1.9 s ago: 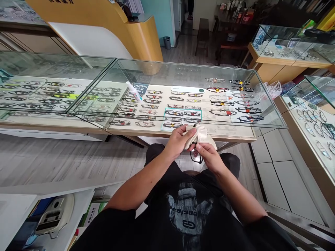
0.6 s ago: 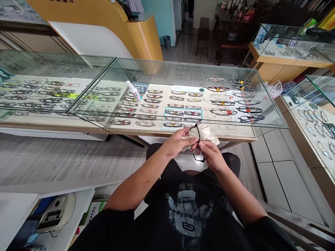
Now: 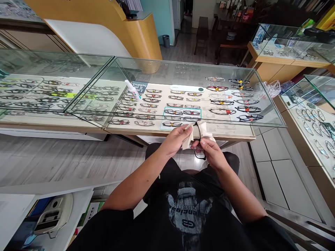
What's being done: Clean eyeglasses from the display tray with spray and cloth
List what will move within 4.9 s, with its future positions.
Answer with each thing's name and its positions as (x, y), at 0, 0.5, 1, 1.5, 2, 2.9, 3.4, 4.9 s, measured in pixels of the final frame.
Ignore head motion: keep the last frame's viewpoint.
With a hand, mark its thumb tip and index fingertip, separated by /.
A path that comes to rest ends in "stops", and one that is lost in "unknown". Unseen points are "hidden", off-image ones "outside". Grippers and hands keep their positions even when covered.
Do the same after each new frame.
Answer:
cream cleaning cloth: (198, 135) (195, 148) (199, 146) (198, 144) (202, 143) (202, 143) stops
black eyeglasses with red temple tips: (199, 141) (205, 133) (203, 134) (202, 133) (205, 131) stops
left hand: (194, 127)/(197, 132) (199, 141)/(203, 140) (205, 142)/(204, 135) (204, 139)/(204, 134) (205, 145)/(208, 136) (206, 141)/(207, 132) (205, 143)/(208, 134) (202, 133)/(204, 133)
right hand: (201, 141)/(193, 147) (209, 134)/(200, 136) (205, 135)/(198, 137) (204, 133)/(197, 133) (208, 133)/(202, 132) (208, 133)/(200, 132) (208, 133)/(200, 132) (205, 133)/(198, 132)

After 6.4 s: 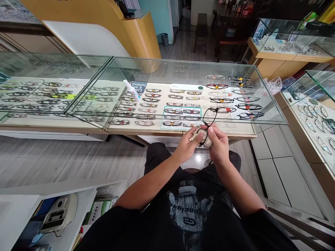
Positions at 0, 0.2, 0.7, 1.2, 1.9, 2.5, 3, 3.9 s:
cream cleaning cloth: (202, 139) (202, 141) (199, 139) (184, 117) (160, 99) (159, 103) stops
black eyeglasses with red temple tips: (206, 126) (205, 126) (206, 127) (217, 123) (218, 122) (209, 124) (215, 101) hidden
left hand: (204, 134)/(205, 131) (207, 137)/(204, 132) (198, 131)/(199, 129) (175, 111)/(179, 107) (162, 104)/(159, 101) (176, 113)/(174, 101) (175, 87)/(186, 82) unknown
right hand: (208, 129)/(201, 129) (206, 129)/(200, 130) (207, 129)/(202, 130) (221, 125)/(215, 125) (223, 124)/(216, 124) (213, 123)/(209, 132) (235, 98)/(223, 102) unknown

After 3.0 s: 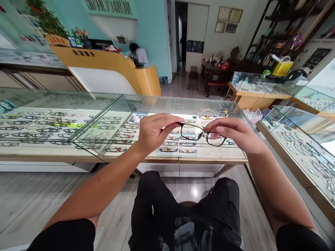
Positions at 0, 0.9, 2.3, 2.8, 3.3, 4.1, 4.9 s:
black eyeglasses with red temple tips: (203, 133) hidden (199, 149) (199, 152) (198, 153) (203, 159) (206, 169)

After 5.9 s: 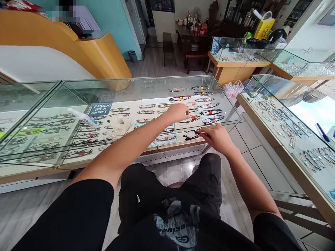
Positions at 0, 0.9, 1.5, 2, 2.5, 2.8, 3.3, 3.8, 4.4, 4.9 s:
black eyeglasses with red temple tips: (195, 134) (187, 124) stops
dark blue eyeglasses: (213, 120) (213, 120) (211, 121) (211, 122) (202, 126) (193, 125) (178, 41) hidden hidden (204, 113)
left hand: (187, 117)/(187, 117) (179, 115)/(180, 115) (186, 112)/(185, 114) (187, 117)/(185, 119) (196, 130)/(199, 111) (193, 133)/(194, 116) (156, 75)/(138, 18) unknown
right hand: (200, 133)/(198, 133) (190, 122)/(189, 123) (217, 116)/(214, 116) (215, 118)/(214, 121) (205, 130)/(204, 133) (202, 136)/(200, 137) (203, 76)/(205, 20) unknown

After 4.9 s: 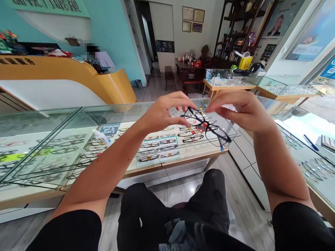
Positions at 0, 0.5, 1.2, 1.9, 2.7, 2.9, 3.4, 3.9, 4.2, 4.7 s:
dark blue eyeglasses: (206, 127) (199, 158) (212, 134) (212, 133) (206, 137) stops
dark eyeglasses with red tag: (188, 133) (188, 133) (188, 133) (190, 130) (156, 151) (154, 155) (158, 154) (154, 153) (142, 152) (154, 153)
left hand: (193, 128)/(198, 112) (195, 151)/(202, 150) (188, 133)/(188, 132) (189, 129)/(188, 130) (156, 154)/(158, 154) (154, 157)/(156, 158) (160, 156)/(160, 158) (153, 155)/(155, 155) (141, 154)/(144, 156) (158, 156)/(159, 155)
right hand: (214, 114)/(204, 115) (205, 155)/(200, 157) (217, 132)/(215, 133) (213, 128)/(211, 129) (173, 148)/(173, 149) (177, 143)/(178, 143) (164, 153)/(166, 146) (172, 152)/(172, 144) (174, 153)/(176, 152) (161, 163)/(160, 154)

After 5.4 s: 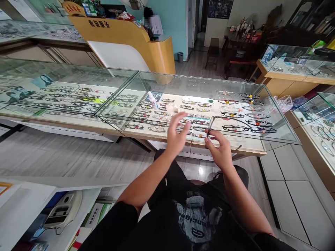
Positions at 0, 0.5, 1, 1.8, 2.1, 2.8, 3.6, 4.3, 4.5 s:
dark eyeglasses with red tag: (210, 131) (223, 134) (227, 138) (213, 146) (217, 141) (208, 144) (211, 140) stops
small white spray bottle: (153, 100) (152, 97) (156, 106) (199, 135) (200, 148) (197, 135) (196, 142) (153, 104) (148, 96)
left hand: (190, 121)/(189, 114) (158, 100)/(154, 98) (150, 94)/(160, 109) (206, 132)/(196, 143) (212, 148)/(195, 153) (208, 141)/(197, 132) (209, 153)/(196, 136) (159, 109)/(153, 104) (154, 102)/(148, 99)
right hand: (206, 139)/(204, 134) (220, 139)/(216, 136) (226, 142)/(219, 141) (214, 147)/(206, 148) (219, 141)/(211, 140) (213, 144)/(204, 145) (216, 138)/(208, 137) (216, 141)/(208, 141) (216, 143)/(208, 142)

